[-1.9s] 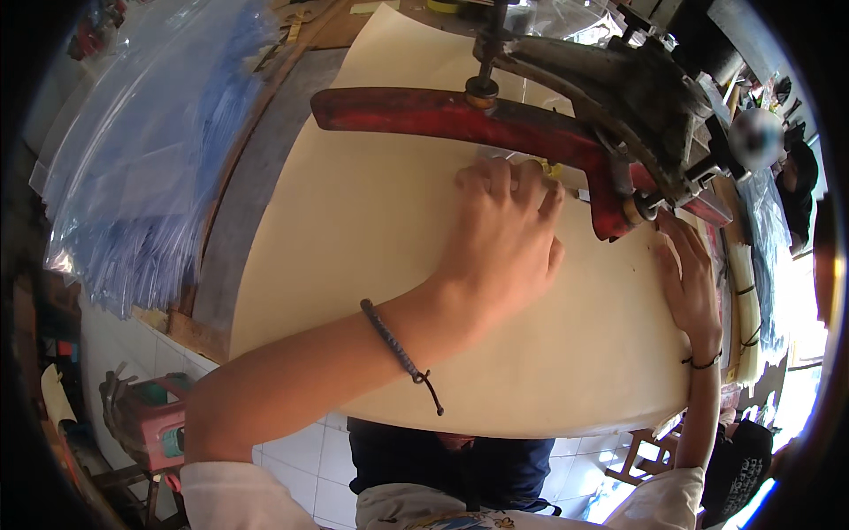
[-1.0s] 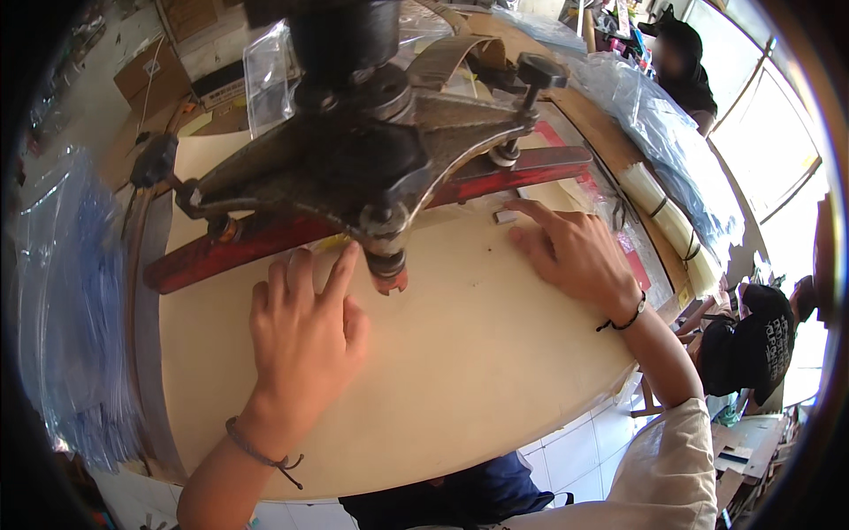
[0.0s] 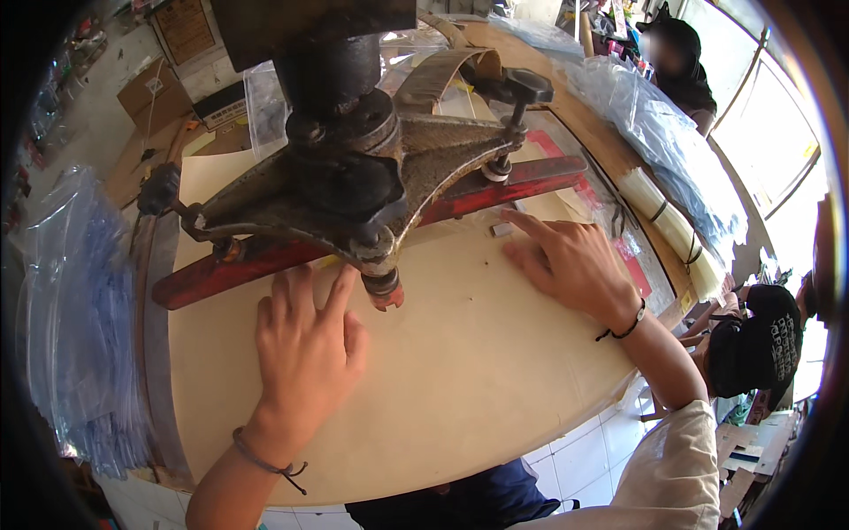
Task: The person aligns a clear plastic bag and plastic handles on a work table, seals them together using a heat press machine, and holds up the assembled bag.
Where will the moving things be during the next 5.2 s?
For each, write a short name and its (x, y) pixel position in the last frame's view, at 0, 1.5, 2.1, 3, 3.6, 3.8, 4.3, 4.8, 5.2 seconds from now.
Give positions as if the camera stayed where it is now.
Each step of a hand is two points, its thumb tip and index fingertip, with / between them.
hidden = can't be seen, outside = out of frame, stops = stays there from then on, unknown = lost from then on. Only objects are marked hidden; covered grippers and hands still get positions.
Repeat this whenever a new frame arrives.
clear plastic bag: (267, 113) (273, 127) (276, 132) (278, 120) (293, 112) (290, 113) (279, 129) (271, 148) (268, 155)
left hand: (339, 320)/(340, 272) (342, 320)/(338, 278) (342, 319)/(339, 276) (345, 319)/(332, 281) (353, 315)/(346, 261) (350, 316)/(347, 259) (353, 318)/(343, 274) (356, 315)/(338, 292) (365, 315)/(350, 289)
right hand: (520, 251)/(510, 213) (509, 260)/(508, 219) (508, 260)/(506, 221) (515, 255)/(507, 222) (520, 248)/(510, 223) (520, 245)/(506, 220) (514, 257)/(508, 227) (512, 260)/(505, 221) (494, 271)/(487, 238)

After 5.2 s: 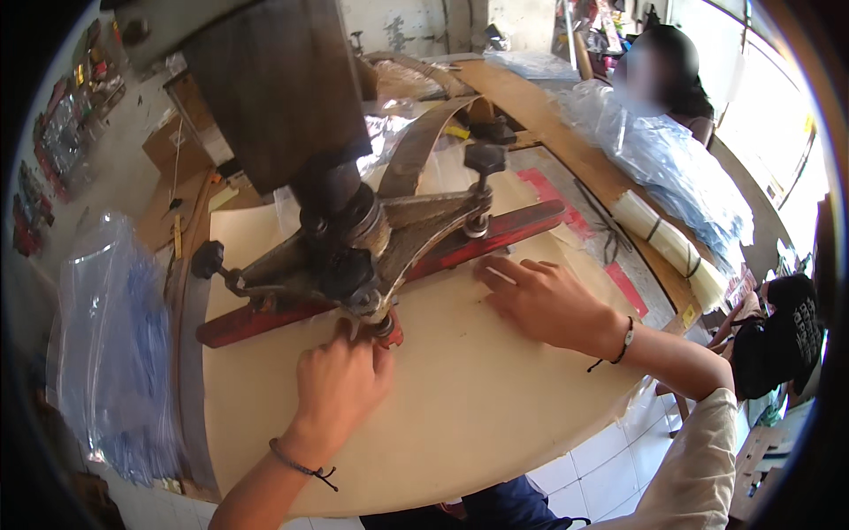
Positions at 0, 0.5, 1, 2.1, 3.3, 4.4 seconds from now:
clear plastic bag: (288, 212) (297, 185) (311, 175) (296, 181) (310, 175) (311, 174)
left hand: (379, 349)/(365, 326) (389, 345)/(374, 317) (390, 340)/(379, 304) (379, 342)/(368, 326) (375, 349)/(368, 304) (378, 349)/(365, 304)
right hand: (494, 305)/(486, 275) (507, 301)/(493, 269) (520, 281)/(523, 244) (512, 288)/(511, 249) (503, 299)/(504, 259) (517, 282)/(503, 254)

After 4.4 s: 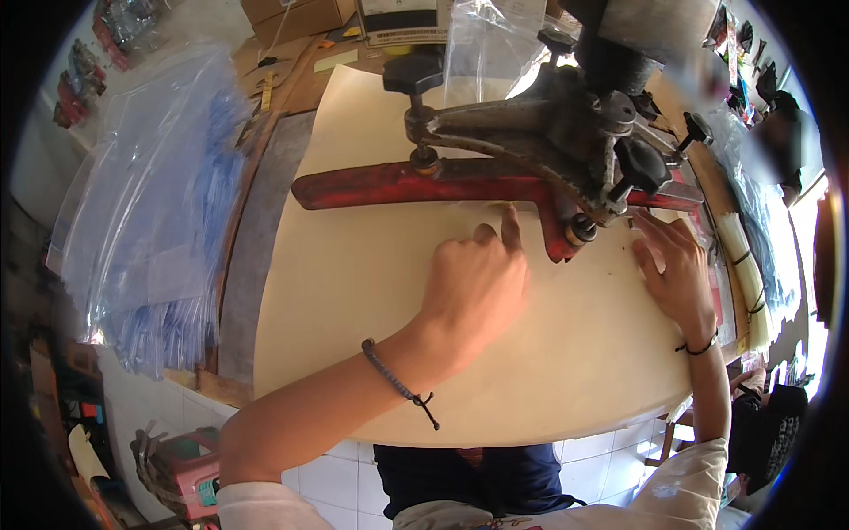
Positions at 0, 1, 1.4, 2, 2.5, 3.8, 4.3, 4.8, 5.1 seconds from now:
clear plastic bag: (488, 60) (557, 55) (567, 59) (486, 58) (487, 57) (491, 60) (479, 57) stops
left hand: (506, 263)/(504, 211) (486, 269)/(462, 281) (492, 262)/(481, 257) (495, 262)/(493, 216) (491, 260)/(484, 211) unknown
right hand: (644, 247)/(641, 216) (633, 262)/(640, 221) (634, 260)/(638, 222) (636, 257)/(632, 228) (634, 252)/(636, 217) (635, 241)/(638, 212) (633, 247)/(636, 215) stops

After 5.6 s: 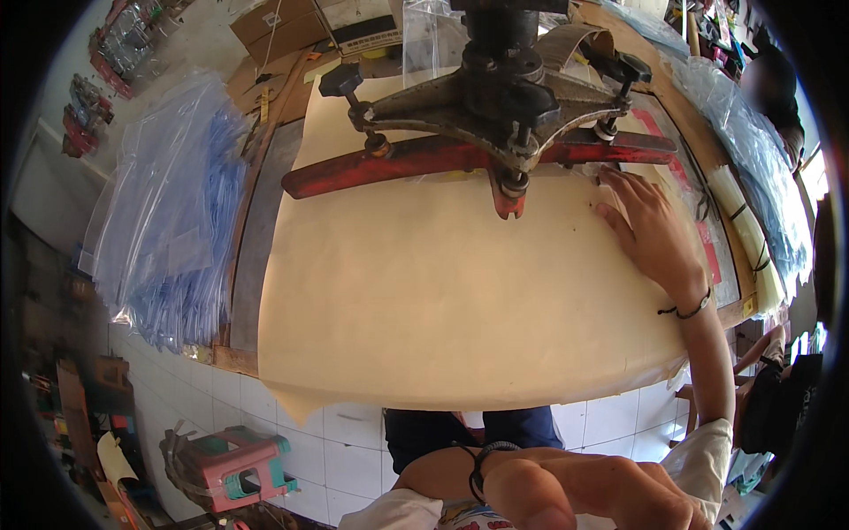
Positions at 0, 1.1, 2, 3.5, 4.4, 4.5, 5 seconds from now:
left hand: (652, 529)/outside (464, 243)/(460, 196) (459, 234)/(454, 187) (471, 232)/(484, 189) (465, 235)/(475, 186) (465, 236)/(470, 184) (461, 242)/(460, 195)
right hand: (604, 207)/(607, 175) (608, 224)/(617, 187) (603, 214)/(617, 172) (609, 212)/(610, 178) (617, 220)/(613, 176) stops

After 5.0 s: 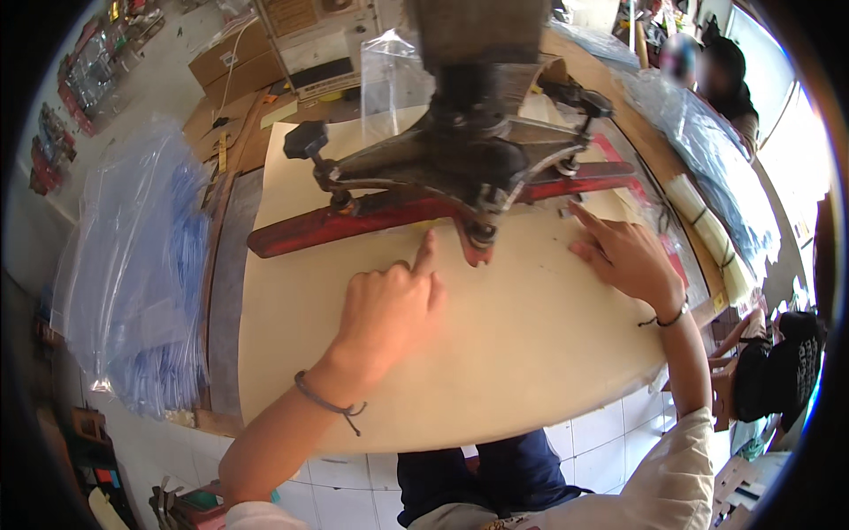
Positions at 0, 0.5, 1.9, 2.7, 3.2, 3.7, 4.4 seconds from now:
translucent plastic handle strip: hidden hidden (725, 248) (540, 336) (504, 326) (506, 334) (518, 328)
left hand: (430, 288)/(425, 241) (411, 430)/(385, 384) (371, 408)/(374, 384) (529, 389)/(514, 360) (444, 334)/(435, 330) (447, 359)/(437, 354) (453, 350)/(447, 347)
right hand: (583, 249)/(579, 204) (729, 267)/(728, 251) (727, 232)/(729, 219) (562, 337)/(554, 324) (558, 312)/(545, 319) (566, 312)/(551, 312) (575, 306)/(565, 307)

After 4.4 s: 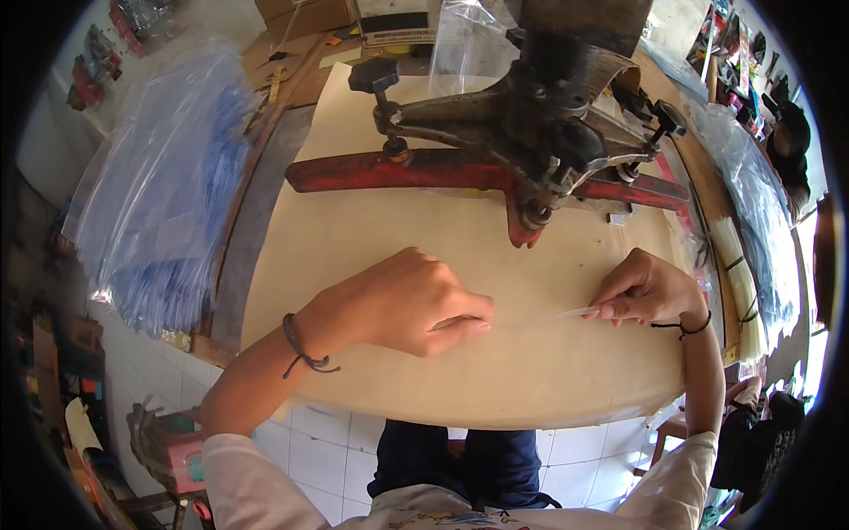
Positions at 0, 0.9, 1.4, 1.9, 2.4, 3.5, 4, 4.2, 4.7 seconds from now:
translucent plastic handle strip: (541, 321) (543, 315) (544, 318) (535, 303) (529, 293) (542, 285) (524, 287) (523, 288) (537, 264)
left hand: (473, 326)/(467, 323) (469, 329)/(461, 326) (467, 332)/(461, 328) (457, 309)/(450, 309) (453, 298)/(442, 296) (446, 279)/(456, 270) (440, 263)/(460, 257) (450, 253)/(466, 243) (452, 242)/(473, 230)
right hand: (600, 313)/(589, 312) (599, 308)/(587, 306) (597, 308)/(587, 305) (594, 307)/(582, 303) (594, 305)/(581, 300) (609, 290)/(603, 287) (603, 275)/(592, 268) (594, 285)/(584, 272) (596, 270)/(590, 255)

